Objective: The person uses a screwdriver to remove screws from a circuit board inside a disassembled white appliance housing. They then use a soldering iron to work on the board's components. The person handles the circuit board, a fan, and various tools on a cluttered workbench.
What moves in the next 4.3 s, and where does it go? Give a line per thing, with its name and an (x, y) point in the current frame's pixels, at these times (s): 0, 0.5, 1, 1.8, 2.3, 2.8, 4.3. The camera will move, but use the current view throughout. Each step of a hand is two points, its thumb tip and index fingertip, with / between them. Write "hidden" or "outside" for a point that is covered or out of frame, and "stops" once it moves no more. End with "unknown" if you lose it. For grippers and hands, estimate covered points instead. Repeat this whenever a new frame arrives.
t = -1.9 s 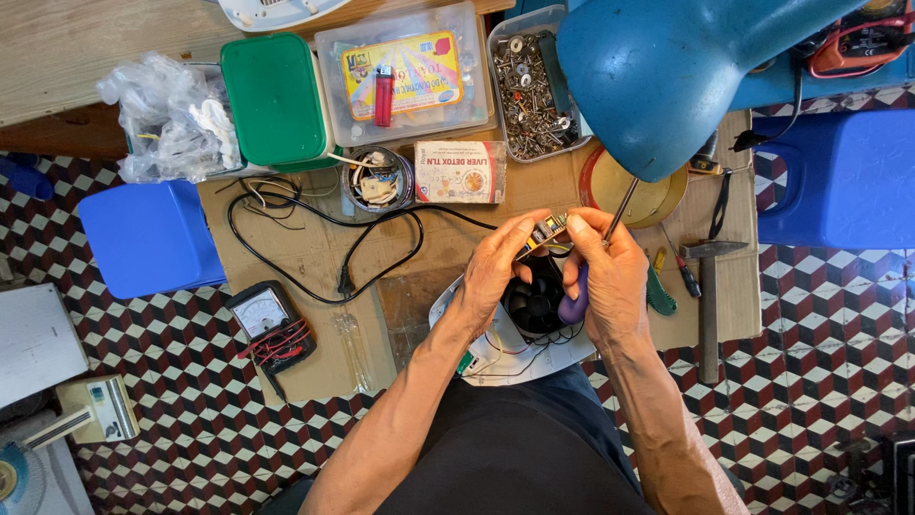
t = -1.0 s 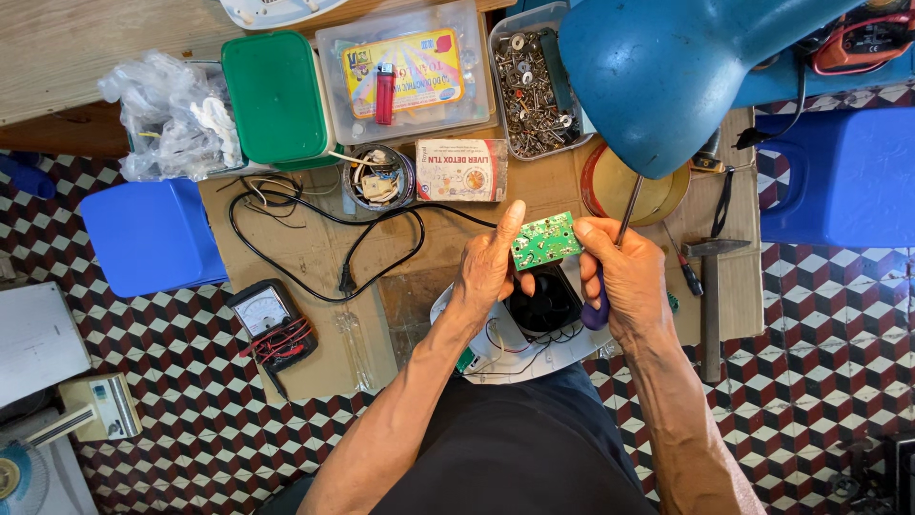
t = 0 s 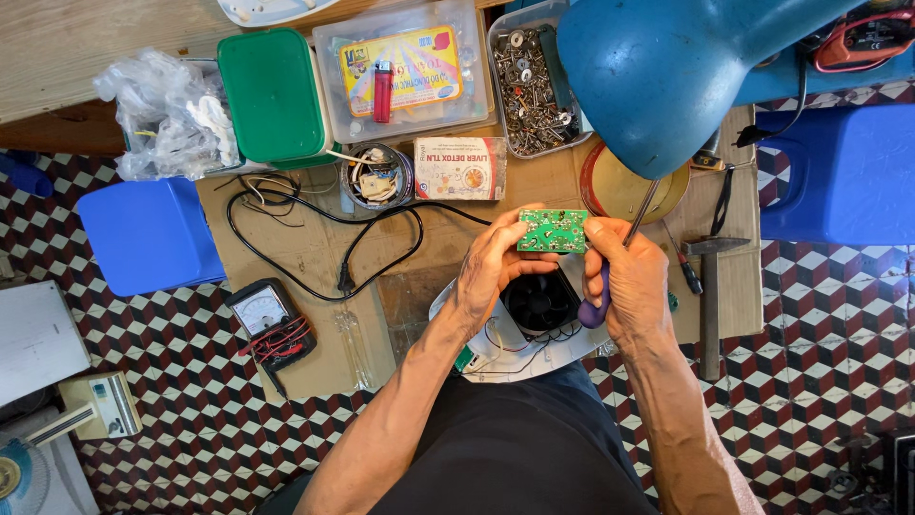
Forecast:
small green circuit board: (553, 230) (555, 228) (556, 230) (549, 236) (549, 238) (556, 237) (568, 246)
left hand: (517, 222)/(542, 207) (539, 246)/(533, 201) (537, 246)/(537, 207) (536, 268)/(529, 189) (535, 271)/(529, 191) (520, 247)/(525, 217) (545, 271)/(544, 247)
right hand: (594, 224)/(586, 229) (598, 222)/(589, 227) (618, 218)/(591, 231) (590, 236)/(584, 227) (590, 236)/(577, 226) (596, 239)/(587, 228) (576, 244)/(578, 219)

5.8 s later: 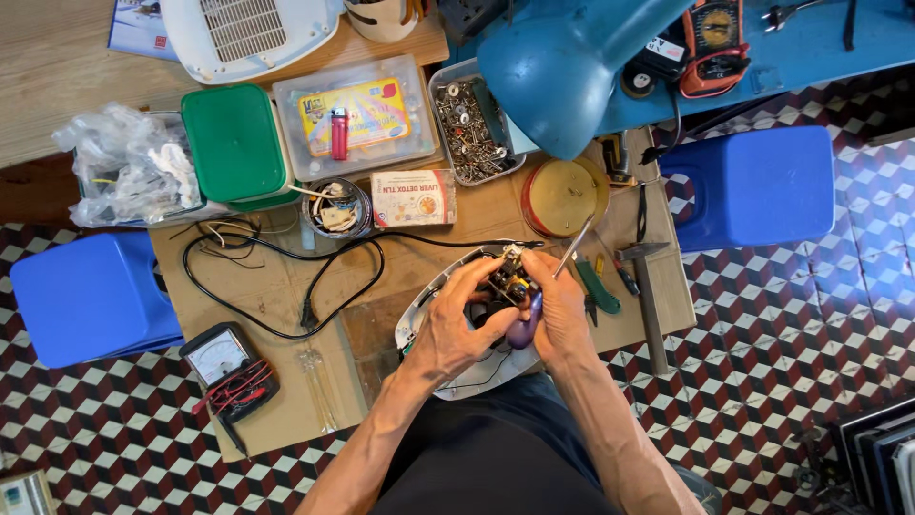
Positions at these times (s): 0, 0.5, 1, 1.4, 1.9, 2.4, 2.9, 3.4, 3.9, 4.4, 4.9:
small green circuit board: (513, 278) (523, 272) (549, 257) (558, 250) (554, 252) (553, 253) (551, 254) (547, 256) (535, 246) (538, 241) (529, 233)
purple-handled screwdriver: (552, 280) (580, 285) (599, 236) (608, 223) (601, 223) (601, 223) (599, 223) (601, 224) (594, 220) (588, 207) (589, 205)
left hand: (511, 315)/(498, 259) (507, 283)/(498, 256) (544, 271)/(532, 253) (560, 264)/(540, 247) (556, 263)/(537, 248) (559, 265)/(538, 251) (556, 268)/(533, 252) (538, 265)/(528, 253) (513, 253)/(520, 231) (524, 228)/(539, 223) (503, 218)/(527, 229)
right hand: (531, 255)/(524, 257) (554, 273)/(542, 258) (576, 232)/(559, 231) (580, 220)/(568, 228) (570, 222)/(556, 228) (571, 221)/(554, 228) (570, 222)/(554, 231) (570, 223)/(552, 230) (563, 223)/(546, 213) (558, 206)/(542, 210) unknown

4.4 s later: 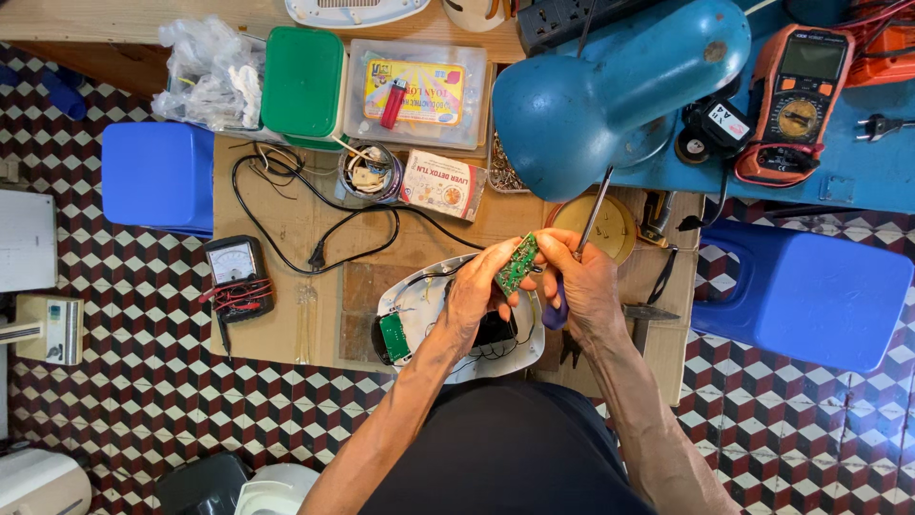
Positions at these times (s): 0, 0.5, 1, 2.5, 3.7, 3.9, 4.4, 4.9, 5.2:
small green circuit board: (518, 263) (511, 252) (517, 257) (510, 248) (513, 251) (514, 250) (514, 250) (527, 244) (528, 243)
left hand: (503, 246)/(527, 247) (492, 229)/(513, 248) (495, 238)/(524, 231) (481, 235)/(506, 221) (484, 242)/(506, 224) (485, 242)/(506, 224) (485, 245)/(510, 236) (516, 263)/(523, 229) (532, 268)/(522, 229)

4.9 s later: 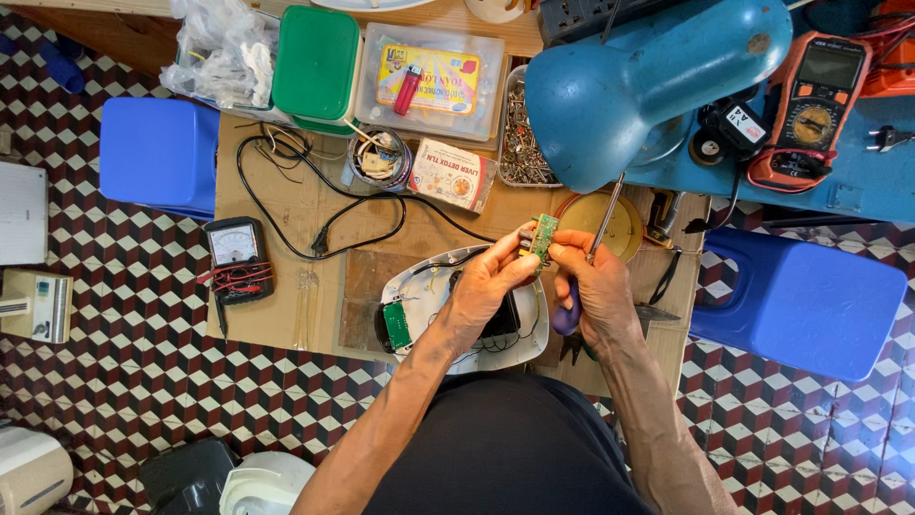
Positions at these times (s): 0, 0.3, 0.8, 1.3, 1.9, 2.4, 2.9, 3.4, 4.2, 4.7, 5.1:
small green circuit board: (540, 242) (542, 241) (534, 239) (533, 238) (530, 236) (527, 240) (534, 243) (536, 240) (531, 231) (514, 230) (511, 224)
purple-handled screwdriver: (592, 253) (596, 257) (604, 267) (603, 266) (600, 267) (598, 268) (586, 263) (584, 262) (581, 253) (561, 232) (560, 222)
left hand: (530, 260)/(537, 226) (546, 266)/(536, 227) (541, 268)/(523, 235) (535, 262)/(520, 235) (530, 262)/(515, 236) (533, 266)/(515, 241) (532, 267)/(525, 223) (539, 270)/(530, 220) (540, 264)/(522, 209) (500, 233)/(504, 208) (501, 225)/(508, 207)
right hand: (558, 248)/(557, 239) (566, 246)/(562, 241) (573, 252)/(565, 245) (572, 252)/(562, 245) (569, 253)/(558, 242) (569, 254)/(558, 243) (558, 246)/(552, 235) (561, 249)/(549, 229) (560, 239)/(547, 225) (542, 217)/(526, 222) (539, 207)/(527, 221)

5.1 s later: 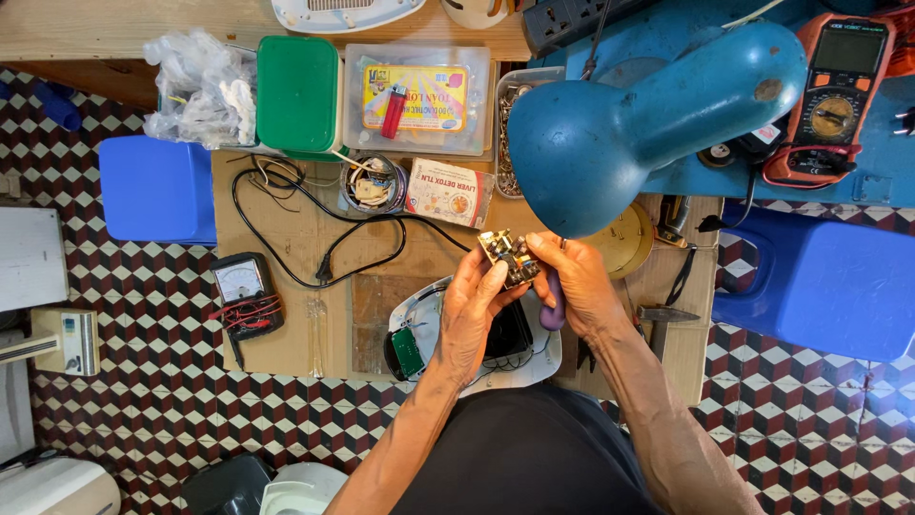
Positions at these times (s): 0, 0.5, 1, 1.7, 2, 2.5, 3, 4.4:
small green circuit board: (509, 257) (509, 255) (511, 247) (515, 217) (514, 216) (512, 217) (507, 223) (513, 232)
left hand: (498, 265)/(504, 240) (501, 266)/(500, 238) (503, 257)/(500, 226) (507, 223)/(514, 191) (507, 221)/(513, 190) (502, 221)/(511, 191) (493, 223)/(508, 204) (484, 224)/(514, 224)
right hand: (537, 237)/(526, 249) (536, 241)/(526, 248) (536, 237)/(527, 243) (546, 212)/(544, 219) (547, 211)/(542, 220) (541, 216)/(540, 219) (532, 228)/(524, 221) (523, 246)/(513, 233)

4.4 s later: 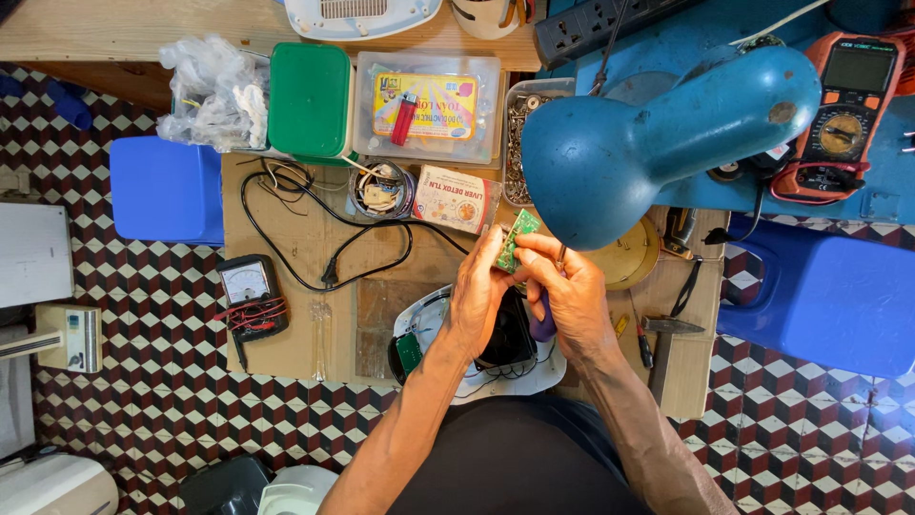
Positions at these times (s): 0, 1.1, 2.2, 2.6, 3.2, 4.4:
small green circuit board: (518, 242) (514, 247) (525, 252) (540, 252) (548, 252) (548, 251)
purple-handled screwdriver: (559, 262) (565, 260) (585, 269) (606, 262) (612, 258) (604, 263)
left hand: (489, 234)/(519, 234) (483, 240)/(515, 242) (492, 242)/(523, 244) (518, 228)/(540, 238) (540, 238)/(547, 229) (538, 242)/(544, 235)
right hand: (527, 255)/(518, 242) (533, 258)/(525, 243) (558, 262)/(549, 247) (576, 251)/(566, 246) (583, 246)/(573, 247) (579, 253)/(569, 256)

